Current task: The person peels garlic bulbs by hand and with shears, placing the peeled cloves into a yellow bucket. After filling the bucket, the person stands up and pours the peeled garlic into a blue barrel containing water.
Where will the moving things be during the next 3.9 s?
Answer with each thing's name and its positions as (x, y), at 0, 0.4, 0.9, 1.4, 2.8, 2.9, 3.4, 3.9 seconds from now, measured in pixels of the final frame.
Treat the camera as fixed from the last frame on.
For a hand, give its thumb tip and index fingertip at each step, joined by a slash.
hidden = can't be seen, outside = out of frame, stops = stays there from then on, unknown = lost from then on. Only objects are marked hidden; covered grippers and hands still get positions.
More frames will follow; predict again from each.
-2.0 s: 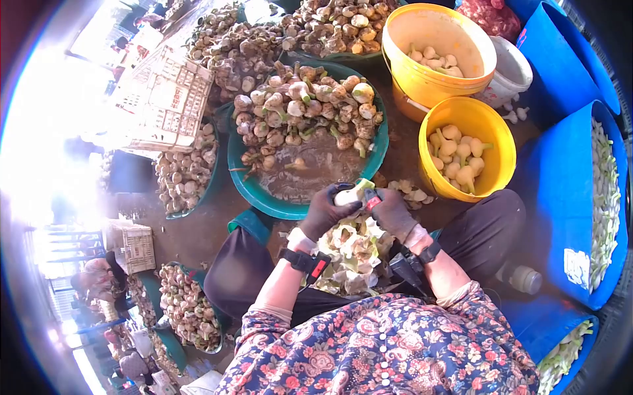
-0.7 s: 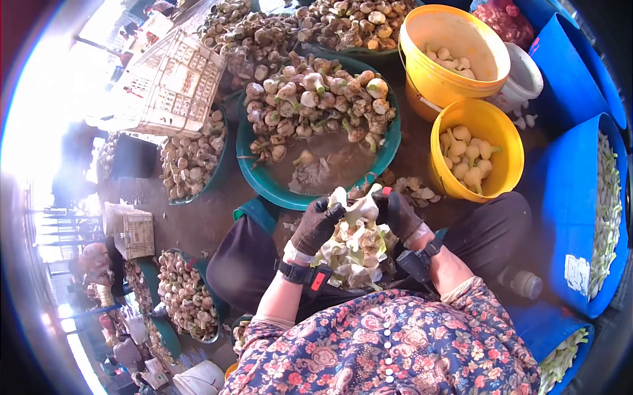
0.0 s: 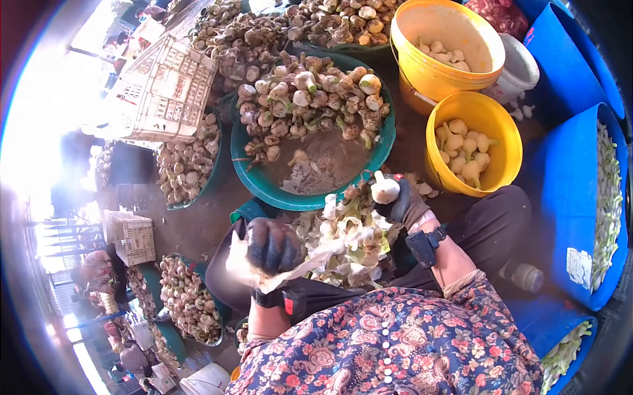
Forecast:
red-handled cutting tool: (397, 179) (390, 177) (389, 175) (388, 174) (390, 175) (387, 176) (387, 177) (378, 187)
garlic bulb: (385, 190) (380, 190) (426, 151) hidden hidden hidden hidden hidden
garlic bulb: hidden hidden hidden hidden hidden (245, 91) (293, 116) (363, 193)
left hand: (245, 231)/(266, 257) (371, 192)/(366, 183) (326, 174)/(328, 179) (318, 160)/(314, 157) (280, 112)/(267, 111) (257, 93)/(242, 97) (289, 119)/(289, 118) (377, 206)/(364, 181)
right hand: (380, 192)/(373, 179) (369, 203)/(368, 187) (430, 141)/(404, 136) (384, 163)/(368, 175) (386, 163)/(371, 175) (384, 164)/(373, 175) (382, 165)/(372, 176) (372, 181)/(374, 193)

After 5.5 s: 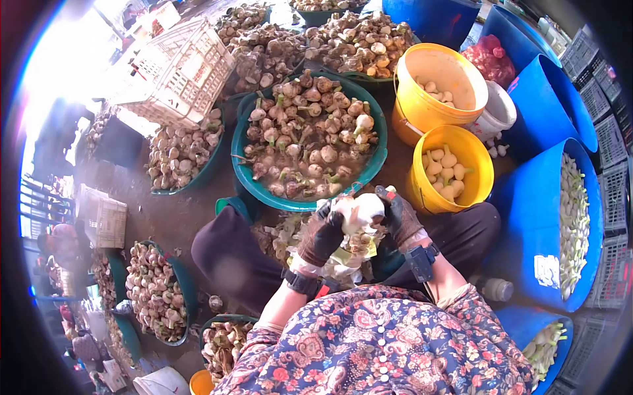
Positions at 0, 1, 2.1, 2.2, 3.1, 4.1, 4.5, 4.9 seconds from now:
red-handled cutting tool: (387, 196) hidden (365, 200) (367, 202) (359, 217) (373, 194) (378, 187) (366, 194)
garlic bulb: (366, 209) (398, 177) hidden hidden hidden hidden hidden hidden
garlic bulb: hidden hidden (351, 207) (349, 209) (345, 201) (393, 173) hidden hidden
garlic bulb: hidden hidden hidden hidden hidden hidden (334, 183) (350, 195)
left hand: (353, 221)/(349, 206) (330, 202)/(317, 201) (362, 217)/(355, 204) (356, 212)/(351, 209) (333, 194)/(342, 194) (348, 229)/(340, 221) (344, 187)/(332, 183) (365, 206)/(356, 190)
right hand: (382, 189)/(374, 194) (412, 166)/(396, 166) (360, 195)/(359, 204) (360, 197)/(359, 208) (353, 213)/(350, 187) (415, 158)/(397, 162) (374, 177)/(369, 192) (362, 188)/(363, 197)

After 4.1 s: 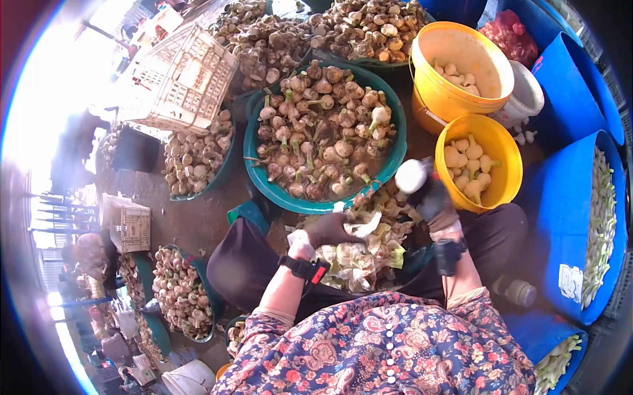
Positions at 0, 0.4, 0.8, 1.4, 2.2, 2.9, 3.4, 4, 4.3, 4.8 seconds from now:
red-handled cutting tool: (391, 198) (396, 189) (383, 199) (383, 204) (390, 203) (398, 197) (407, 201) (436, 204) (489, 188) (569, 158)
garlic bulb: hidden (351, 182) (365, 201) (371, 213) (368, 206) (378, 206) (389, 208) (412, 210) (415, 197) hidden
left hand: (364, 239)/(356, 228) (361, 186)/(350, 181) (381, 214)/(371, 195) (375, 223)/(367, 219) (349, 213)/(352, 212) (367, 200)/(378, 202) (396, 209)/(388, 213) (400, 213)/(401, 202) (382, 217)/(381, 206) (390, 217)/(378, 201)
right hand: (435, 160)/(415, 164) (391, 179)/(387, 194) (378, 193)/(379, 202) (379, 202)/(384, 221) (383, 201)/(379, 197) (395, 188)/(391, 204) (406, 191)/(404, 203) (432, 194)/(425, 207) (427, 190)/(420, 200) (570, 149)/(556, 148)

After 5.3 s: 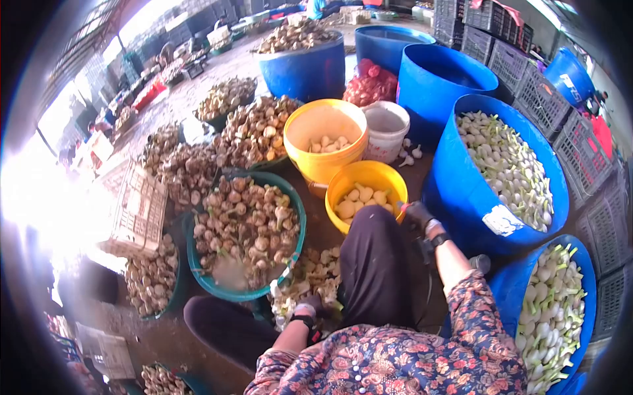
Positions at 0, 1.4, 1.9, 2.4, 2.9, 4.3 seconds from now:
yellow bucket with green label: (366, 195) (365, 195) (378, 193) (458, 170) (628, 212) (530, 33)
red-handled cutting tool: (403, 206) (369, 192) (370, 183) (539, 49) hidden outside
left hand: (330, 315)/(317, 292) (327, 210)/(332, 214) (338, 145)/(358, 178) (336, 67)/(354, 106) unknown
right hand: (399, 203)/(404, 213) (373, 190)/(388, 177) (368, 182)/(371, 181) (533, 38)/(537, 58) unknown

